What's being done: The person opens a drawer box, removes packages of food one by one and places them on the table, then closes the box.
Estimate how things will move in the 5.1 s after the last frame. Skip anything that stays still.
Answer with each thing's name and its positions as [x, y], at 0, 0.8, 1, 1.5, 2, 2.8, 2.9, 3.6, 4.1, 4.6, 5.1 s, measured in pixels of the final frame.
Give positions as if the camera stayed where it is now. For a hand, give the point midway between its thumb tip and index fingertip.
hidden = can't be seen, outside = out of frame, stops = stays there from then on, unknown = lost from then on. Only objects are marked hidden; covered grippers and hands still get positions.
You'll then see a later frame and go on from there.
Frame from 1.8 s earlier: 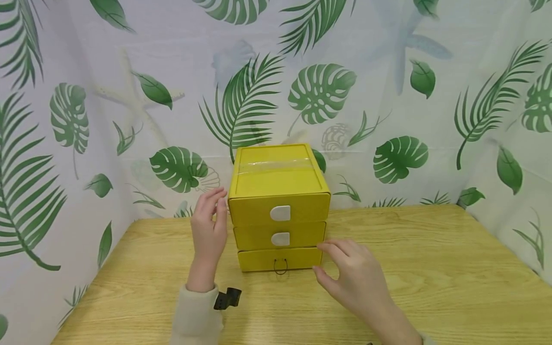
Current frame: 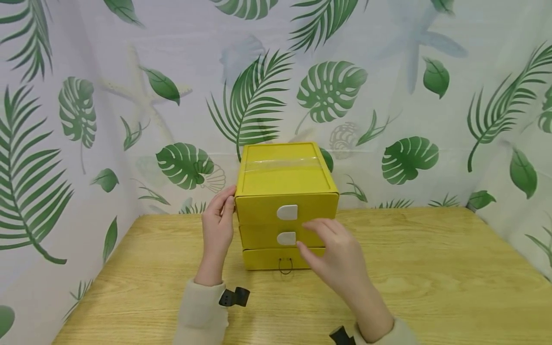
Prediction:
right hand: [308, 230] [298, 220] [295, 217] [290, 212] [290, 211] [292, 208] [291, 209] [291, 210] [291, 213] [292, 217] [293, 219]

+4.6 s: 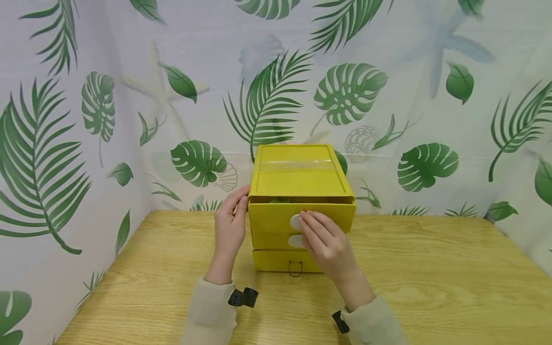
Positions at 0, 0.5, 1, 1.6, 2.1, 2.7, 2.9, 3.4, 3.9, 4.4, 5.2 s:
yellow drawer with white tab: [301, 214] [302, 216] [302, 217] [302, 219] [302, 220] [302, 221] [302, 222] [302, 223] [303, 227] [304, 231] [306, 240]

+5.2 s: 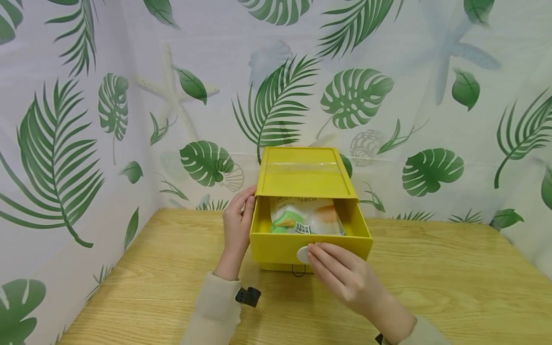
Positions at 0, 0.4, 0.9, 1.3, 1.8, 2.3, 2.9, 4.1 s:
yellow drawer with white tab: [310, 240] [311, 243] [313, 248] [313, 251] [314, 255] [313, 260] [314, 264] [312, 266]
right hand: [315, 253] [316, 256] [318, 262] [320, 266] [319, 270] [319, 277] [319, 282] [324, 269]

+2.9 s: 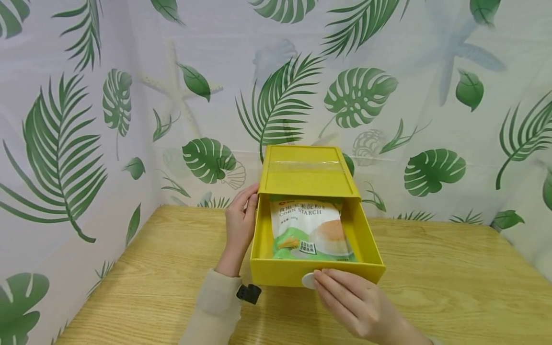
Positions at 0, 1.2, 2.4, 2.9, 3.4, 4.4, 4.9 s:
right hand: [322, 280] [328, 267] [341, 218] [341, 223] [340, 224] [332, 227] [335, 236]

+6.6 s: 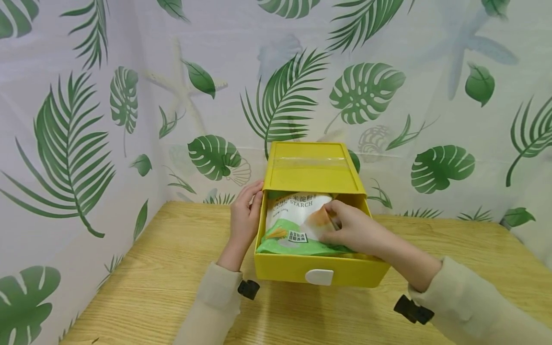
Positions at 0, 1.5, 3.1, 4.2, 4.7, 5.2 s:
white and green corn starch bag: [304, 225] [335, 212] [457, 200] hidden hidden [418, 269]
right hand: [324, 220] [356, 202] [478, 189] unknown

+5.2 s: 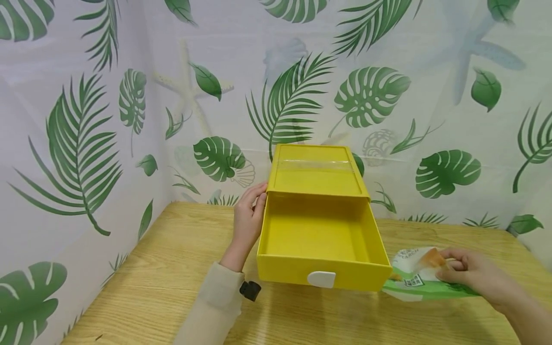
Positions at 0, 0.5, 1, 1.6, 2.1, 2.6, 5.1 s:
white and green corn starch bag: [423, 274] [416, 282] [408, 289] [405, 291] [401, 292] [398, 292] hidden
right hand: [426, 257] [424, 271] [424, 283] [402, 281] [385, 297] [383, 300] unknown

